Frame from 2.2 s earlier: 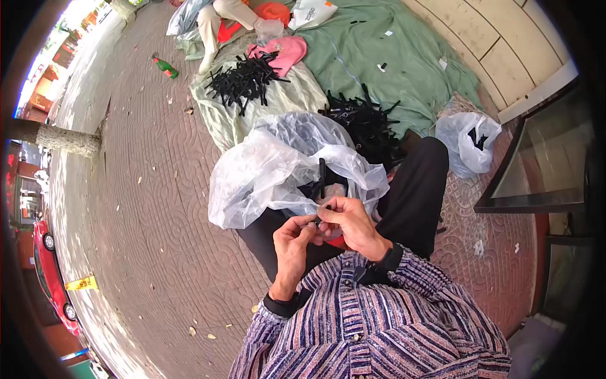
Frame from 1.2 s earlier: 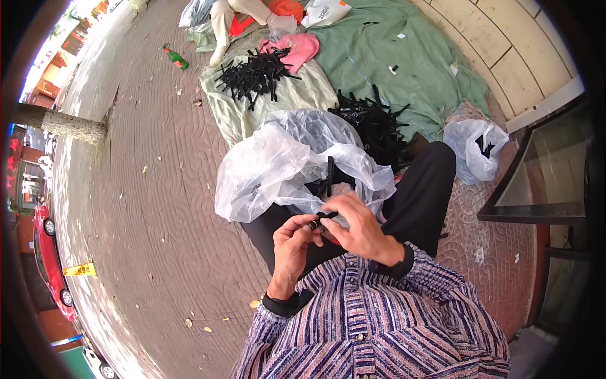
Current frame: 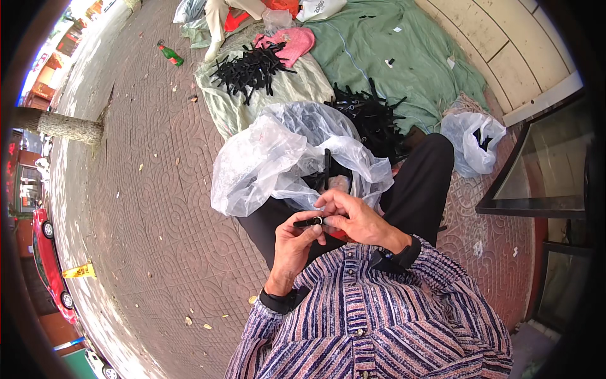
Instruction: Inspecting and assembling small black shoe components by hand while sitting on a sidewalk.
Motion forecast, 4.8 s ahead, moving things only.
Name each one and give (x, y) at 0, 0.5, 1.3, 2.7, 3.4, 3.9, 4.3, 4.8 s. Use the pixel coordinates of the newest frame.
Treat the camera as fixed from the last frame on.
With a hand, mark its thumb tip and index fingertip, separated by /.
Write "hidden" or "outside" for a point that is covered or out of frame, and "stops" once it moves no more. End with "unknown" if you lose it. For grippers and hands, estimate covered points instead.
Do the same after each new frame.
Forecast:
short black strap: (308, 223) (305, 218) (326, 222) hidden hidden hidden hidden hidden
clear plastic bag of buckles: (258, 166) (258, 166) (258, 166) (253, 164) (269, 165) (271, 170) (269, 162) (269, 146)
left hand: (319, 227)/(320, 216) (311, 224)/(312, 213) (332, 227)/(329, 218) (258, 194)/(254, 184) (264, 165)/(268, 161) (227, 119)/(230, 113) (249, 121)/(250, 116) (276, 135)/(275, 131)
right hand: (329, 221)/(320, 208) (315, 222)/(300, 208) (332, 218)/(334, 212) (366, 139)/(371, 151) (271, 208)/(267, 197) (283, 212)/(288, 206) (281, 201)/(283, 194) (299, 153)/(299, 152)

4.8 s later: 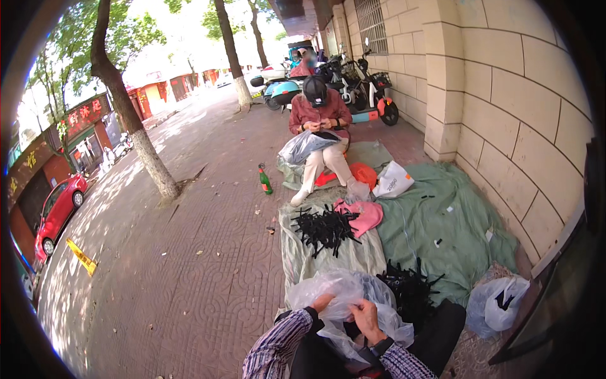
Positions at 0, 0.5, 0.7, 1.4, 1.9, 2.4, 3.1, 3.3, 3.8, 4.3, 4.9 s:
short black strap: hidden hidden hidden hidden (367, 318) (363, 350) (354, 355) (348, 351) (347, 357) (346, 350) (361, 342)
clear plastic bag of buckles: (327, 294) (312, 302) (311, 303) (301, 311) stops
handful of small metal buckles: hidden hidden (313, 308) (325, 365) (340, 362) (336, 361) (335, 356) (330, 352) (334, 360) (337, 353) (338, 350)
left hand: (334, 288)/(333, 284) (313, 292)/(319, 287) (319, 301)/(324, 299) (329, 351)/(342, 361) (348, 349)/(354, 350) (343, 348)/(350, 346) (350, 356)/(353, 352) (347, 353)/(349, 347) (353, 360)/(355, 353) (351, 353)/(350, 347) (353, 346)/(355, 342)
right hand: (349, 305)/(349, 304) (347, 302)/(342, 299) (345, 302)/(342, 298) (346, 332)/(350, 319) (366, 328)/(372, 318) (371, 355)/(368, 348) (359, 357)/(355, 357) (362, 355)/(358, 357) (359, 357)/(358, 359) (349, 349)/(357, 345) (364, 336)/(363, 340)

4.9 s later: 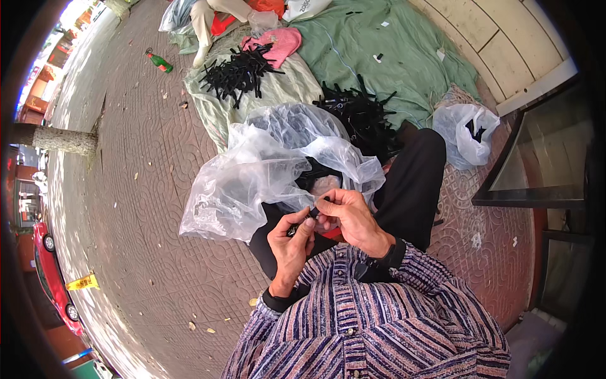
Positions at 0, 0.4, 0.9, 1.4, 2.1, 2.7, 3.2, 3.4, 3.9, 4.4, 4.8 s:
short black strap: (317, 209) (319, 213) (319, 217) (319, 217) (318, 223) (311, 208) (320, 224) (307, 223) (316, 227) (324, 232) hidden
handful of small metal buckles: (293, 229) (296, 228) (296, 229) (294, 228) (292, 230) (300, 238) (297, 231) (292, 230) (301, 235) (305, 238) (311, 244)
left hand: (309, 219)/(309, 210) (314, 220)/(312, 216) (314, 223)/(312, 223) (312, 222)/(314, 217) (310, 225)/(312, 219) (304, 216)/(309, 208) (312, 226)/(314, 217) (313, 226)/(312, 216) (323, 232)/(320, 227) (328, 238)/(326, 229) (333, 245)/(332, 239)
right hand: (318, 200)/(318, 206) (320, 205)/(320, 210) (317, 211)/(319, 214) (319, 210)/(319, 213) (317, 212)/(318, 215) (318, 235)/(313, 221) (323, 227)/(318, 210) (322, 227)/(310, 209) (323, 223)/(326, 227) (334, 230)/(330, 221) (332, 238)/(333, 244)

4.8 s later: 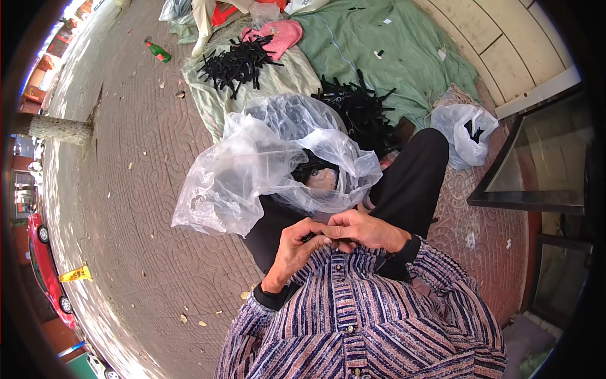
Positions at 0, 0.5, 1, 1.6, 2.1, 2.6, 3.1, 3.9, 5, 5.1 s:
short black strap: hidden hidden hidden (308, 156) (315, 189) (312, 215) (304, 219) (312, 198) (317, 207) (317, 207)
handful of small metal buckles: (307, 237) hidden hidden (289, 222) (285, 211) (292, 219) (289, 225) (292, 214) stops
left hand: (329, 239)/(328, 232) (314, 177)/(309, 172) (297, 183)/(296, 187) (295, 204)/(301, 198) (298, 205)/(299, 195) (310, 218)/(311, 207) (315, 224)/(312, 213) (312, 207)/(307, 202) (309, 209)/(312, 206) (309, 209)/(311, 206)
right hand: (329, 231)/(329, 238) (361, 187)/(362, 203) (323, 176)/(317, 168) (314, 175)/(309, 170) (323, 197)/(318, 186) (322, 214)/(321, 213) (322, 219)/(324, 225) (316, 192)/(317, 196) (322, 194)/(321, 199) (321, 196)/(320, 200)

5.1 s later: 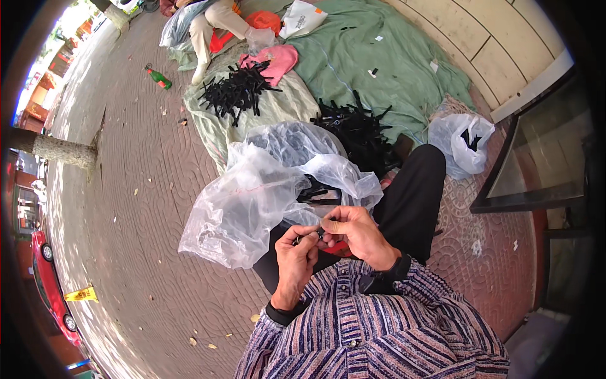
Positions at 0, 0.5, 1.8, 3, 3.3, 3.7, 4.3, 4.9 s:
short black strap: hidden hidden hidden hidden hidden (323, 194) (342, 213) (324, 234)
handful of small metal buckles: (297, 240) (301, 252) (306, 244) (311, 251) (307, 256) (301, 260) (304, 245) (296, 240)
left hand: (313, 233)/(316, 230) (308, 236)/(315, 223) (324, 238)/(322, 233) (314, 235)/(325, 230) (310, 243)/(319, 239) (304, 242)/(310, 240) (312, 236)/(318, 228) (307, 237)/(309, 227)
right hand: (324, 220)/(324, 224) (323, 247)/(317, 232) (330, 227)/(328, 223) (357, 191)/(362, 196) (331, 195)/(327, 190) (324, 198)/(324, 190) (342, 222)/(344, 221) (330, 239)/(326, 229)

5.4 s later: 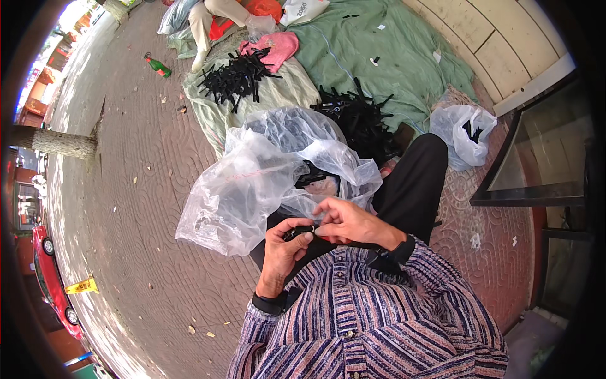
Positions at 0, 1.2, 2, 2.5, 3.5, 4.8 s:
short black strap: (306, 228) (313, 207) (317, 215) (317, 216) (312, 226) hidden
handful of small metal buckles: (290, 235) (293, 224) (294, 225) (295, 227) (302, 230) (306, 238)
left hand: (311, 234)/(309, 223) (311, 217)/(307, 213) (308, 219)/(311, 213) (311, 217)/(313, 215) (319, 228)/(319, 218) (328, 237)/(326, 230)
right hand: (321, 232)/(320, 230) (312, 208)/(315, 206) (319, 206)/(320, 208) (320, 206)/(319, 208) (327, 226)/(318, 208) (327, 228)/(331, 241)

